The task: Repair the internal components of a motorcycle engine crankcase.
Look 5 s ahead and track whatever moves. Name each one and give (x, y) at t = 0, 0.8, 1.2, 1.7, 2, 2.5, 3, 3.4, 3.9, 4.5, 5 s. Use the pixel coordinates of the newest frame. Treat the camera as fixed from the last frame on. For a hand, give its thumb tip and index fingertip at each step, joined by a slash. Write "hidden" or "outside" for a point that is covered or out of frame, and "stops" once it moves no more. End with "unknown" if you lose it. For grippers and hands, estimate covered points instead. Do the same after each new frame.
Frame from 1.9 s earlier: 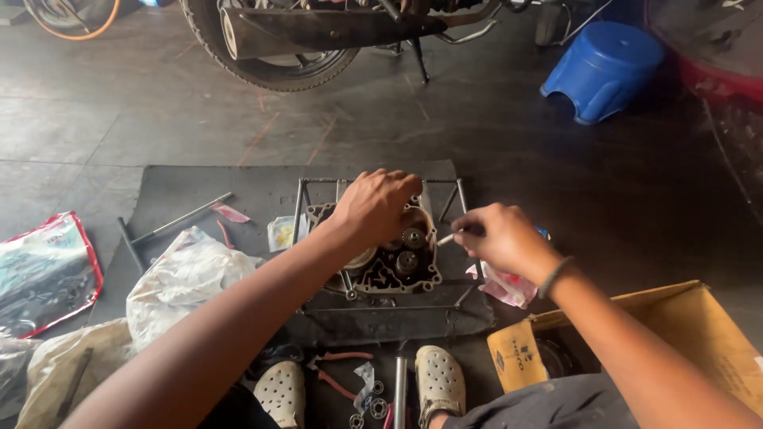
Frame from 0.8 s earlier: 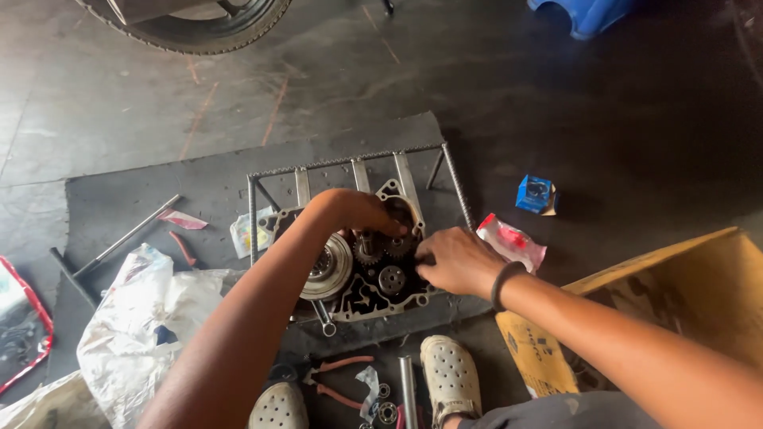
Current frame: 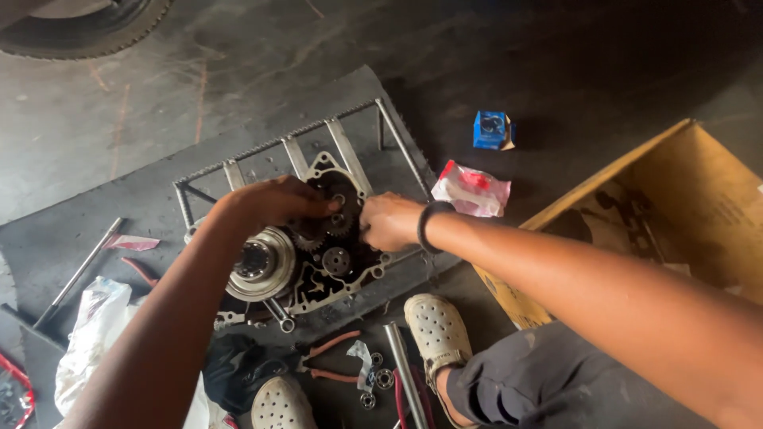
short steel rod: hidden hidden (461, 221) (438, 240) (430, 247) (427, 232) (395, 229) (363, 247) hidden hidden hidden
transmission shaft with gears: (308, 235) (304, 244) (307, 245) (323, 237) (319, 235) (323, 239) (319, 249) (312, 252) (307, 253) (323, 251) (341, 240)
left hand: (337, 209)/(326, 213) (334, 216)/(322, 217) (337, 210)/(324, 215) (348, 202)/(333, 207) (349, 203)/(337, 212) (353, 204)/(341, 212) (347, 212)/(338, 219) (343, 218)/(326, 225) (335, 229)/(324, 224) (343, 230)/(345, 223) (356, 217)/(357, 215)
right hand: (370, 237)/(367, 234) (368, 223)/(363, 221) (458, 208)/(436, 204) (477, 286)/(466, 275) (459, 261)/(448, 249) (435, 243)/(421, 227) (412, 236)/(403, 215) (375, 254)/(368, 235) (345, 281)/(324, 262) (347, 284)/(335, 271) (360, 269)/(349, 263)

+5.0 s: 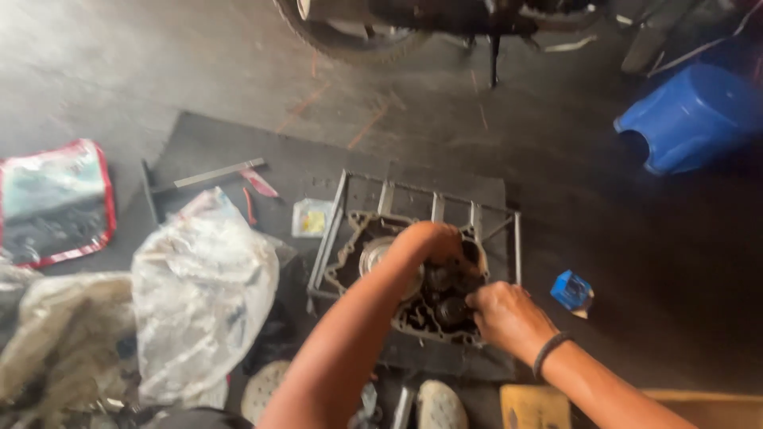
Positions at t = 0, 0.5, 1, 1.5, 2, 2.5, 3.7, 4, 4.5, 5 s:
transmission shaft with gears: (440, 278) (442, 267) (443, 267) (444, 268) (445, 269) (457, 274) (454, 289) stops
left hand: (465, 269)/(460, 268) (485, 239)/(459, 241) (442, 283)/(459, 278) (447, 284)/(456, 271) (435, 252)/(435, 244) (451, 253)/(449, 241) (472, 262)/(480, 233) (493, 227)/(513, 195) (427, 301)/(430, 252) (393, 339)/(400, 294)
right hand: (479, 307)/(468, 297) (482, 301)/(472, 295) (504, 284)/(495, 270) (481, 277)/(472, 258) (460, 274)/(461, 265) (465, 274)/(473, 259) (442, 307)/(469, 297) (451, 309)/(466, 279) (465, 313)/(454, 282) (454, 316)/(456, 282)

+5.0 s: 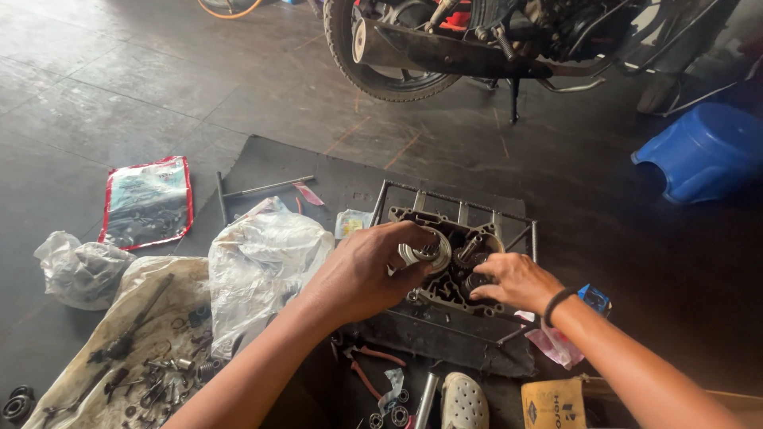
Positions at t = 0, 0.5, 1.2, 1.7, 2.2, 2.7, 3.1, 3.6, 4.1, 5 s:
left hand: (428, 270)/(433, 242) (470, 241)/(471, 215) (462, 241)/(454, 231) (480, 253)/(480, 247) (490, 253)/(465, 243) (480, 247)/(473, 240) (485, 254)/(487, 245) (472, 245)/(472, 240) (470, 246)/(470, 244) (467, 246)/(469, 237)
right hand: (472, 299)/(474, 273) (459, 285)/(482, 274) (458, 284)/(489, 279) (457, 282)/(476, 271) (457, 281)/(490, 294) (458, 284)/(491, 298) (461, 287)/(489, 279) (452, 282)/(490, 297) (453, 282)/(489, 293) (454, 277)/(489, 285)

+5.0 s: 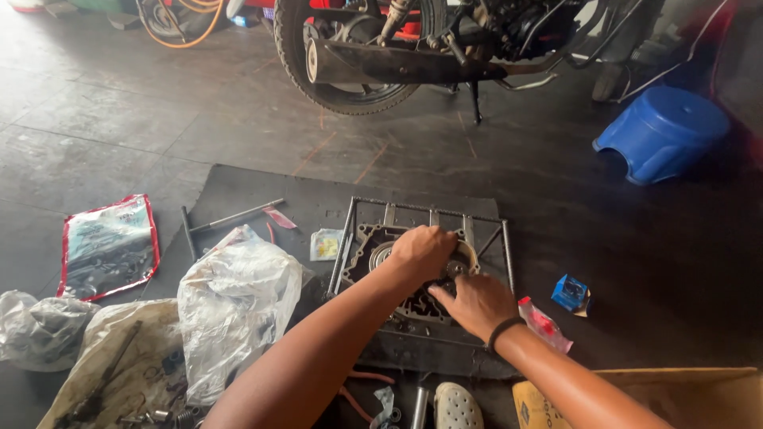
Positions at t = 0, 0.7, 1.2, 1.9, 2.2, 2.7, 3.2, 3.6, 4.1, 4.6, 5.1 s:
left hand: (442, 259)/(443, 249) (464, 256)/(432, 258) (449, 266)/(429, 260) (453, 262)/(430, 263) (465, 254)/(432, 252) (452, 266)/(436, 263) (452, 262)/(429, 265) (449, 264)/(430, 268) (464, 260)/(436, 266) (469, 259)/(436, 266) (473, 269)/(440, 270)
right hand: (431, 293)/(467, 297) (450, 309)/(440, 282) (436, 303)/(449, 273) (438, 300)/(456, 282) (466, 294)/(466, 274) (455, 272)/(456, 270) (457, 273)/(458, 271) (457, 273)/(459, 271) (458, 275)/(460, 271) (462, 274)/(459, 273) (469, 273)/(460, 271)

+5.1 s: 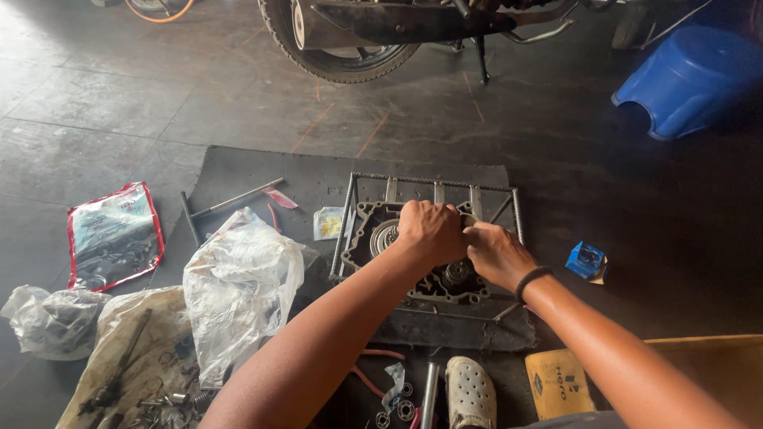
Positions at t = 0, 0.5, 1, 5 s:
red-edged plastic parts packet: (114, 238) (114, 238) (114, 238) (332, 253)
left hand: (475, 239)/(440, 242) (460, 245)/(439, 242) (395, 187)/(370, 195) (361, 325)/(374, 327)
right hand: (471, 243)/(462, 241) (466, 245)/(462, 240) (446, 293)/(442, 256) (377, 230)/(370, 240)

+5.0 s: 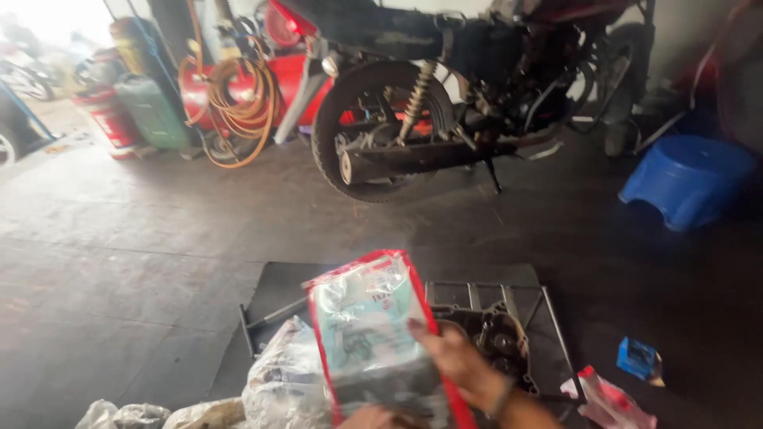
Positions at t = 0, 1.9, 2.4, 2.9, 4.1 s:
red-edged plastic parts packet: (381, 352) hidden hidden hidden (457, 388)

